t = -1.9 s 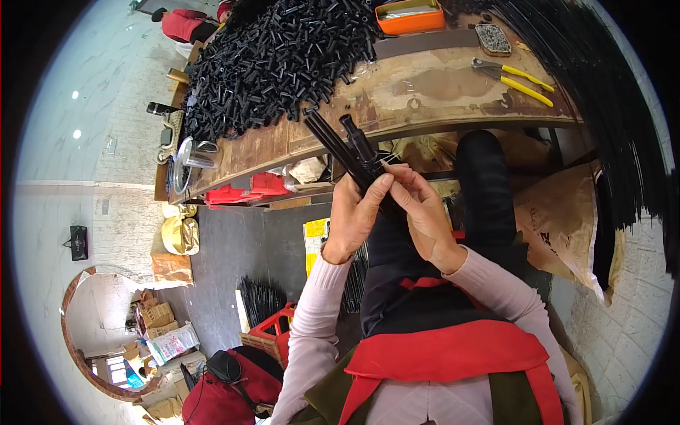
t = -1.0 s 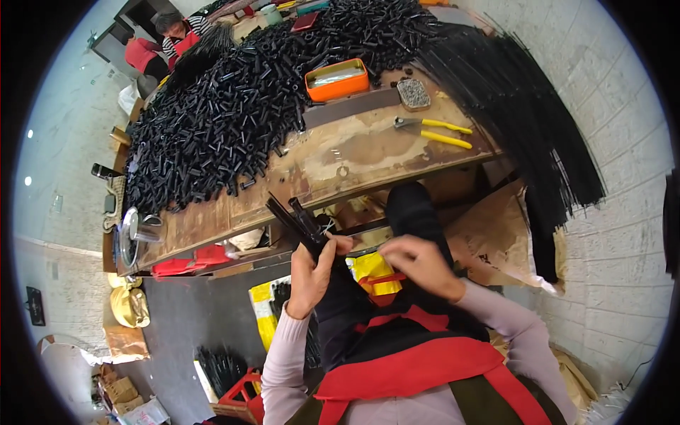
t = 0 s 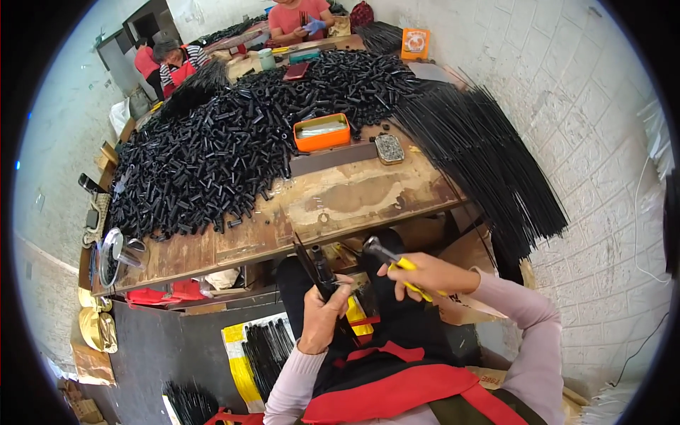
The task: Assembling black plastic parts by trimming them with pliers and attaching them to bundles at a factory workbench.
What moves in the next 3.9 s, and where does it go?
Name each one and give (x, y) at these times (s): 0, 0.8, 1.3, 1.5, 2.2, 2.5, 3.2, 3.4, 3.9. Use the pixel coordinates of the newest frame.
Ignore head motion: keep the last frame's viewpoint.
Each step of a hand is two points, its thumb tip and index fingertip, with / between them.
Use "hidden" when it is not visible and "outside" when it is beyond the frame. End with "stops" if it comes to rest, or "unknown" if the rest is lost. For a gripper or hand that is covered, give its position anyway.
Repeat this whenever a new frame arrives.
yellow-handled pliers: (398, 265) (373, 298) (383, 304) (376, 283) (369, 288) (366, 270) (372, 293) stops
left hand: (348, 286)/(351, 282) (340, 296)/(350, 281) (350, 301)/(360, 276) (350, 288)/(355, 270) (332, 290)/(345, 272) (336, 283)/(342, 262) (338, 295)/(348, 281) (337, 296)/(341, 290) (329, 300)/(343, 302)
right hand: (392, 274)/(385, 277) (386, 300)/(359, 279) (392, 330)/(376, 312) (387, 296)/(380, 274) (392, 301)/(379, 277) (388, 280)/(380, 254) (379, 304)/(380, 304) (380, 300)/(384, 300) (368, 306)/(387, 315)

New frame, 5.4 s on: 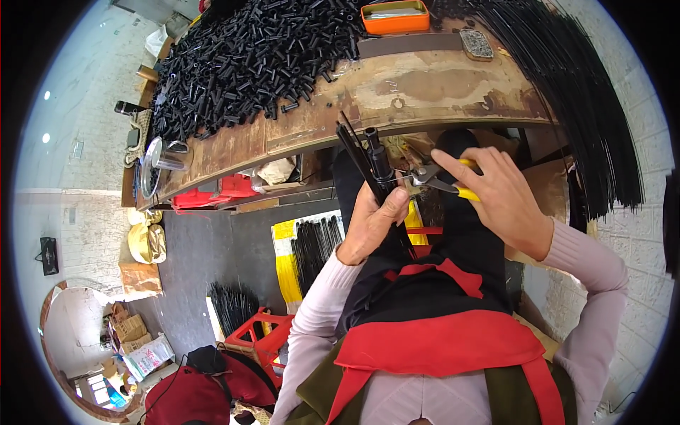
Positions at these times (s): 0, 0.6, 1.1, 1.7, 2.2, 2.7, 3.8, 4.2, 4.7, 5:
yellow-handled pliers: (448, 178) (445, 174) (449, 176) (456, 199) (449, 188) (456, 178) (460, 181) (460, 175) (459, 181) (459, 209)
left hand: (401, 189)/(404, 186) (404, 185)/(403, 197) (408, 191)/(407, 198) (410, 196)/(413, 199) (403, 188)/(408, 190) (412, 183)/(413, 183) (421, 175)/(428, 163) (424, 175)/(430, 159) (421, 182)/(428, 164) (421, 197)/(428, 172)
right hand: (470, 189)/(443, 154) (469, 179)/(443, 144) (467, 173)/(444, 138) (465, 228)/(462, 187) (469, 205)/(455, 161) (474, 201)/(454, 158) (480, 199)/(471, 168) (476, 194)/(474, 163) (471, 205)/(470, 175) (460, 239)/(462, 248)

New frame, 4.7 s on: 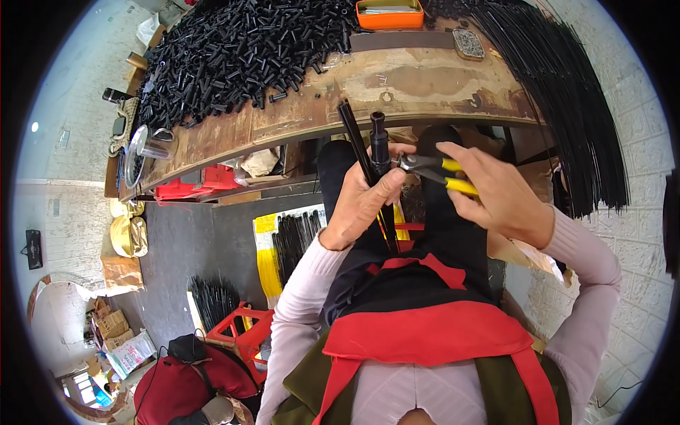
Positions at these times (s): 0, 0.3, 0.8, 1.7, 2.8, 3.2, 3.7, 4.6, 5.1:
bundle of black umbrella ribs with plastic runner: (375, 172) (376, 182) (377, 182) (370, 149) (367, 165) (371, 172) (379, 182) (377, 180) (383, 182)
yellow-handled pliers: (443, 173) (443, 201) (438, 203) (475, 47) (451, 79) (422, 128) (433, 154) (423, 137) (438, 196)
left hand: (405, 173)/(412, 157) (405, 188)/(412, 164) (400, 188)/(396, 183) (376, 145)/(391, 149) (373, 163)/(390, 165) (357, 157)/(383, 136) (364, 164)/(402, 156) (362, 155)/(405, 143) (368, 158)/(410, 168)
right hand: (454, 197)/(454, 168) (443, 231)/(445, 239) (435, 208)/(430, 220) (479, 58)/(480, 53) (437, 86)/(432, 90) (404, 154)/(402, 152) (407, 176)/(406, 166) (411, 159)/(414, 146) (440, 204)/(427, 192)

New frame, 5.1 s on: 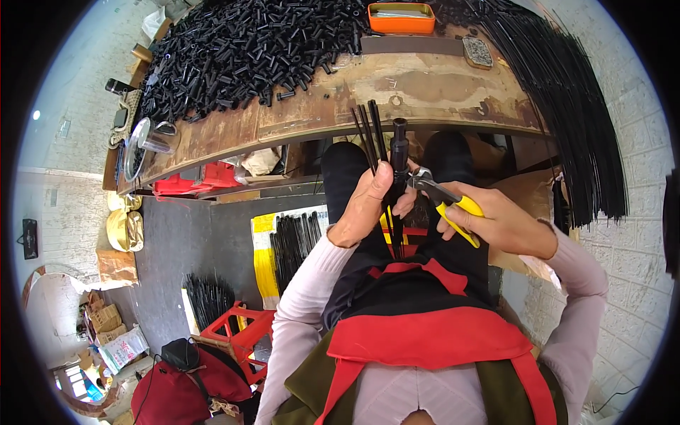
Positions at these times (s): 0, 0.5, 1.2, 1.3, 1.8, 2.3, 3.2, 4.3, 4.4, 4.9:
bundle of black umbrella ribs with plastic runner: (393, 186) (385, 196) (326, 152) (291, 152) (454, 172) (443, 186) (410, 189) (425, 187) (419, 176) (400, 142)
yellow-handled pliers: (449, 203) (448, 209) (450, 110) (458, 99) (469, 93) stops
left hand: (381, 161)/(419, 173) (375, 170)/(414, 174) (298, 119)/(328, 118) (252, 126)/(282, 119) (305, 167)/(330, 158) (408, 193)/(423, 195) (404, 171)/(406, 174) (423, 183)/(425, 175) (406, 164)/(407, 158) (399, 131)/(396, 120)
right hand: (449, 211)/(435, 198) (445, 220)/(453, 230) (447, 127)/(457, 105) (450, 127)/(458, 105) (527, 187)/(531, 159) (451, 202)/(449, 189) (422, 194)/(426, 182) (445, 181)/(441, 163) (446, 160)/(433, 138) (439, 37)/(450, 26)

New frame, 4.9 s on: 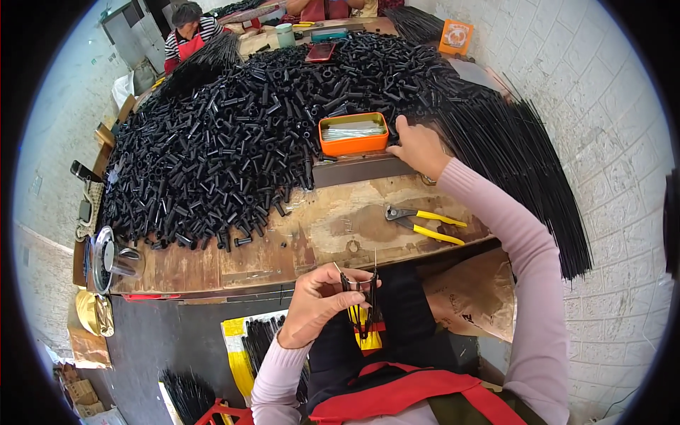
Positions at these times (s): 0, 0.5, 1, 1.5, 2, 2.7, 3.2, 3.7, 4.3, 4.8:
bundle of black umbrella ribs with plastic runner: (362, 306) (370, 324) (386, 348) (392, 354) (400, 351) (399, 346) (400, 341) (383, 329) (361, 321) (359, 320)
small black plastic cap: hidden (389, 196) (421, 281) (428, 303) (434, 302) (426, 301) (415, 296) (390, 283) (347, 285) (341, 282)
left hand: (360, 296)/(357, 281) (387, 297)/(388, 279) (412, 314)/(416, 284) (419, 322)/(422, 306) (418, 319)/(416, 308) (413, 313)/(412, 307) (408, 309)/(407, 297) (388, 298)/(382, 278) (347, 299)/(343, 277) (343, 299)/(333, 273)
right hand: (393, 147)/(404, 133) (395, 198)/(387, 190) (431, 274)/(422, 269) (440, 305)/(437, 297) (437, 315)/(447, 303) (433, 311)/(437, 301) (420, 312)/(427, 300) (388, 300)/(393, 278) (365, 307)/(359, 294) (354, 316)/(350, 310)

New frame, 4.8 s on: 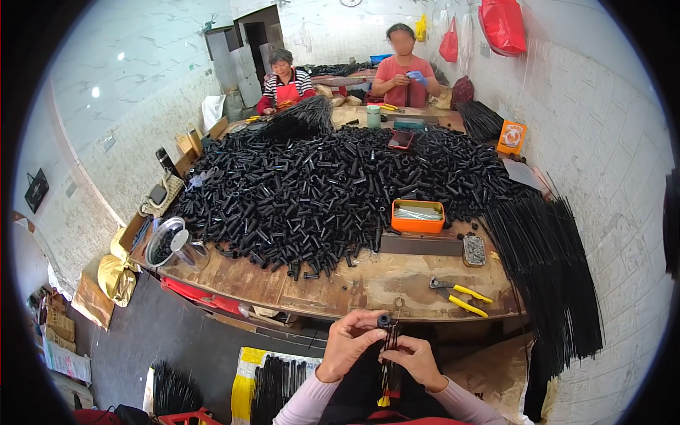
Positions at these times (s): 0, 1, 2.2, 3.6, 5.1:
bundle of black umbrella ribs with plastic runner: (389, 357) (394, 384) (381, 354) (375, 335) (357, 388)
yellow-handled pliers: (459, 295) (459, 295) (459, 295) (459, 295) (411, 382)
small black plastic cap: (385, 321) (403, 346) (373, 314) (373, 297) (353, 365)
left hand: (383, 334)/(381, 313) (408, 359)/(399, 337) (374, 322)/(373, 300) (378, 305)/(385, 291) (376, 379)/(384, 355)
right hand: (384, 356)/(382, 351) (395, 370)/(390, 367) (374, 348)/(374, 349) (447, 319)/(453, 312) (412, 389)/(401, 371)

